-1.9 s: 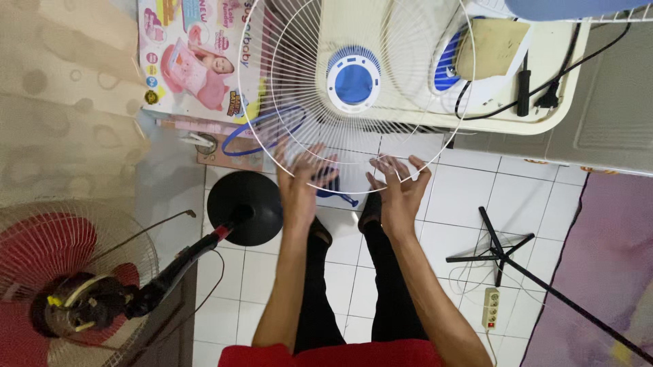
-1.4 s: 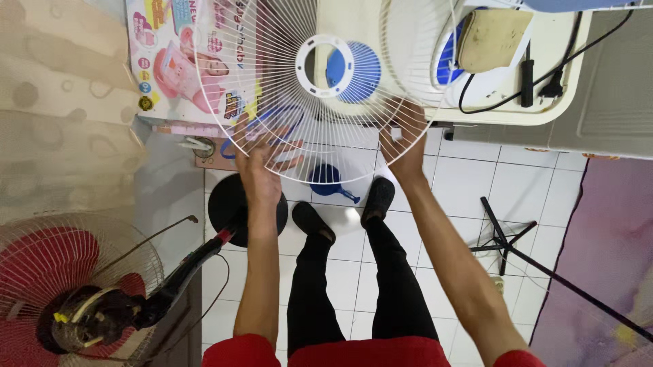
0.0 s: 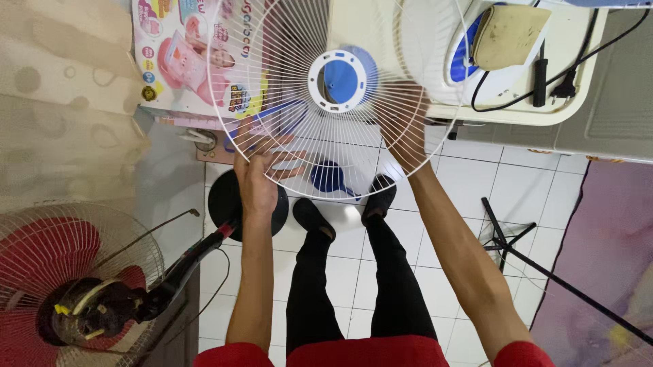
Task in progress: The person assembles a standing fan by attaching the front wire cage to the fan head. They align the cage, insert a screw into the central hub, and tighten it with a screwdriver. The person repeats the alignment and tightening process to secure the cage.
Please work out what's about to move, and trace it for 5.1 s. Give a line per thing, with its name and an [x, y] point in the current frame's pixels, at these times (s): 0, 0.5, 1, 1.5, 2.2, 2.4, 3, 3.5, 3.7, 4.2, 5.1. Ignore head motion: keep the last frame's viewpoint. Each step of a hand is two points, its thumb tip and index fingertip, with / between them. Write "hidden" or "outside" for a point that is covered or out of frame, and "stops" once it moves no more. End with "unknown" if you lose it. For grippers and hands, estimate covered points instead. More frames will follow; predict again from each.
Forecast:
white wire fan cage: [337, 80] [354, 73] [360, 76] [361, 73] [354, 80] [357, 80] [346, 66] [336, 68] [334, 71] [349, 75] [352, 81]
left hand: [267, 155]/[248, 117] [273, 126]/[264, 89] [301, 147]/[285, 122] [309, 163]/[294, 131] [303, 171]/[290, 138] [309, 170]/[293, 137] [305, 167]/[290, 134] [311, 167]/[296, 136] [309, 169]/[291, 137] [305, 172]/[287, 138] [314, 172]/[292, 140]
right hand: [388, 113]/[385, 99] [449, 161]/[442, 143] [463, 115]/[467, 97] [470, 99]/[471, 81] [468, 122]/[456, 102] [447, 128]/[461, 105] [449, 101]/[463, 82] [417, 82]/[437, 45] [420, 81]/[438, 44] [422, 90]/[437, 52] [444, 125]/[466, 98]

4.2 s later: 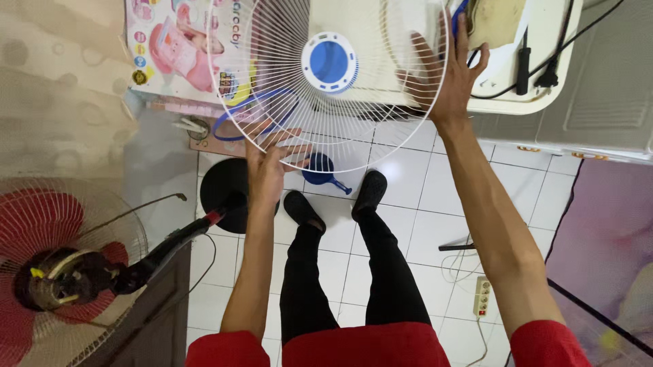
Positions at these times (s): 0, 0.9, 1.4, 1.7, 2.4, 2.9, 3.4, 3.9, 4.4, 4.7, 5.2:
left hand: [281, 152]/[264, 118] [289, 152]/[269, 121] [286, 139]/[293, 138] [278, 137]/[288, 135] [272, 139]/[268, 116] [271, 136]/[269, 117] [273, 130]/[270, 118] [252, 137]/[250, 137] [461, 135]/[460, 127] [492, 95]/[491, 88] [500, 91]/[502, 80]
right hand: [399, 76]/[413, 36] [418, 107]/[440, 82] [429, 71]/[435, 46] [429, 75]/[437, 46] [426, 80]/[446, 49] [425, 83]/[447, 53] [425, 77]/[446, 51] [444, 77]/[455, 63] [507, 116]/[509, 110] [505, 103]/[513, 96] [508, 91]/[510, 86]

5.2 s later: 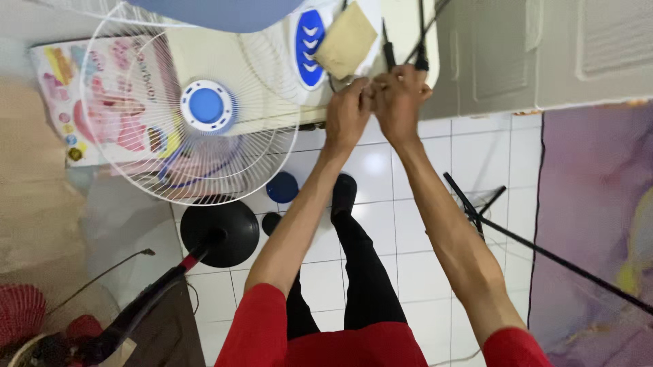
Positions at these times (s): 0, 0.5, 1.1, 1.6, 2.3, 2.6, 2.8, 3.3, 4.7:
white wire fan cage: [196, 103] [196, 103] [199, 94] [206, 94] [202, 95] [180, 100] [170, 103] [170, 103] [187, 102]
round blue hub cap: [207, 105] [207, 105] [198, 93] [203, 93] [203, 95] [187, 98] [182, 103] [182, 103] [195, 99]
black-handled screwdriver: [389, 51] [389, 51] [389, 51] [389, 51] [389, 51] [389, 51] [389, 51] [387, 57] [200, 92]
small metal screw: hidden [262, 113] [175, 115] stops
left hand: [368, 89]/[368, 78] [195, 189]/[189, 185] [129, 141]/[78, 128] [130, 141]/[95, 117] [132, 139]/[94, 118] [112, 136]/[65, 122] [140, 140]/[114, 127] [182, 139]/[170, 129] [143, 146]/[79, 131]
right hand: [376, 87]/[377, 83] [274, 120]/[270, 114] [190, 115]/[187, 112] [186, 116]/[181, 112] [187, 117]/[184, 112] [187, 111]/[183, 106] [243, 98]/[237, 91] [384, 74]/[392, 56] [211, 98]/[202, 89]

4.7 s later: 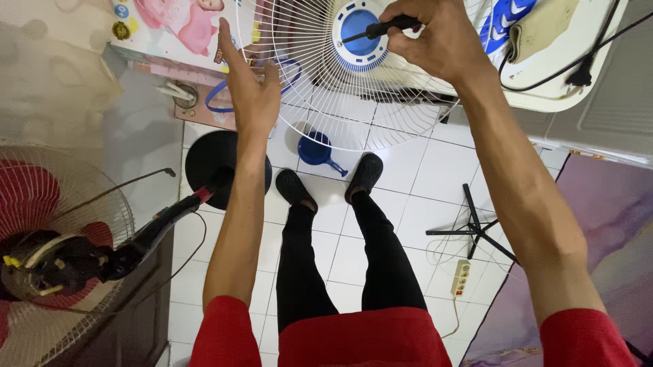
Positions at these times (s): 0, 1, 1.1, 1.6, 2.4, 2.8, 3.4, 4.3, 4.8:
round blue hub cap: [360, 34] [358, 36] [358, 35] [358, 36] [358, 36] [357, 40] [355, 38] [352, 48] [349, 50]
black-handled screwdriver: [382, 29] [370, 32] [369, 33] [367, 32] [366, 32] [359, 27] [357, 23] [348, 22] [346, 25]
left hand: [270, 64]/[221, 22] [263, 65]/[230, 22] [262, 66]/[231, 22] [260, 67]/[229, 20] [260, 65]/[231, 19] [261, 69]/[232, 18] [267, 67]/[255, 17] stops
right hand: [393, 40]/[387, 26] [384, 44]/[378, 25] [383, 44]/[376, 26] [383, 41]/[376, 26] [383, 40]/[376, 26] [353, 35]/[358, 14] [352, 23]/[368, 9] [336, 28]/[353, 1] [341, 34]/outside

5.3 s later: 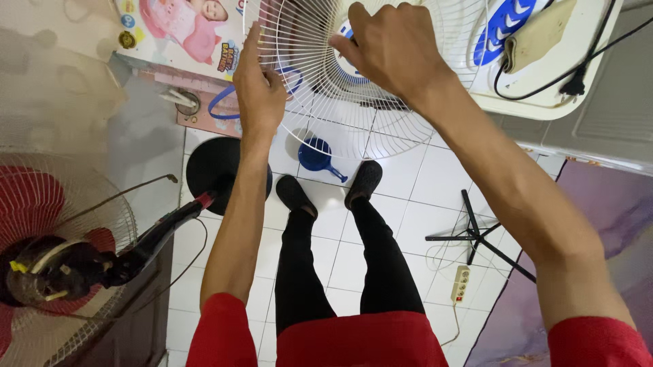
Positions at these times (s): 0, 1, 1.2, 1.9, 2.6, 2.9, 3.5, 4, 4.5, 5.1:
white wire fan cage: [363, 46] [363, 44] [364, 45] [363, 47] [363, 50] [362, 52] [389, 59] [389, 59] [389, 59] [368, 72]
round blue hub cap: [351, 53] [349, 53] [350, 51] [351, 55] [354, 53] [361, 52] [385, 61] [385, 61] [385, 61] [364, 72]
black-handled screwdriver: [351, 35] [348, 35] [349, 36] [352, 35] [356, 45] [477, 73] [518, 107] [575, 86] [567, 91] [530, 113]
left hand: [266, 72]/[255, 25] [271, 77]/[255, 25] [271, 77]/[255, 25] [267, 76]/[254, 26] [266, 77]/[254, 31] [271, 76]/[253, 32] [284, 77]/[249, 39] [501, 107]/[504, 97] [411, 97]/[409, 86] [235, 150]/[235, 149]
right hand: [338, 41]/[362, 26] [336, 42]/[353, 14] [334, 42]/[351, 18] [340, 44]/[353, 29] [340, 43]/[358, 40] [471, 72]/[493, 67] [510, 112]/[520, 98] [557, 91]/[564, 90] [533, 108]/[547, 103] [419, 149]/[446, 118]

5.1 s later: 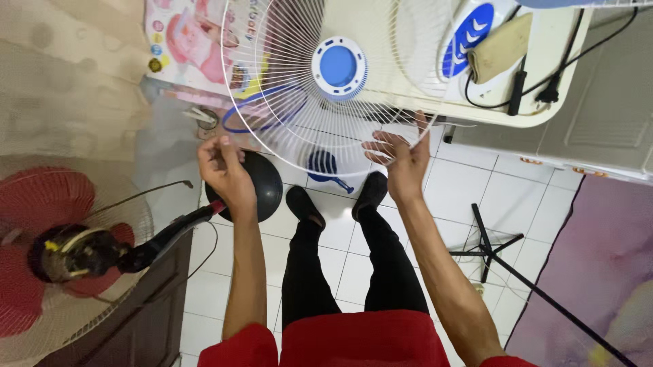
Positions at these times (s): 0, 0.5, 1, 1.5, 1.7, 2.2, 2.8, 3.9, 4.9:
white wire fan cage: [338, 64] [280, 120] [312, 135] [335, 104] [304, 132] [280, 199] [267, 205] [269, 212] [251, 203]
round blue hub cap: [338, 66] [289, 120] [285, 166] [349, 157] [347, 158] [328, 207] [320, 214] [329, 220] [259, 185]
left hand: [229, 138]/[230, 138] [270, 162]/[267, 139] [262, 157]/[211, 95] [194, 183]/[196, 154] [173, 240]/[168, 194] [177, 274]/[122, 198] [192, 285]/[128, 202] [202, 297]/[129, 208] [357, 307]/[357, 269]
right hand: [397, 139]/[422, 110] [376, 187]/[383, 151] [370, 202]/[340, 207] [420, 159]/[381, 171] [424, 161]/[395, 156] [318, 247]/[332, 184] [310, 262]/[320, 202] [312, 258]/[326, 190] [427, 252]/[404, 156]

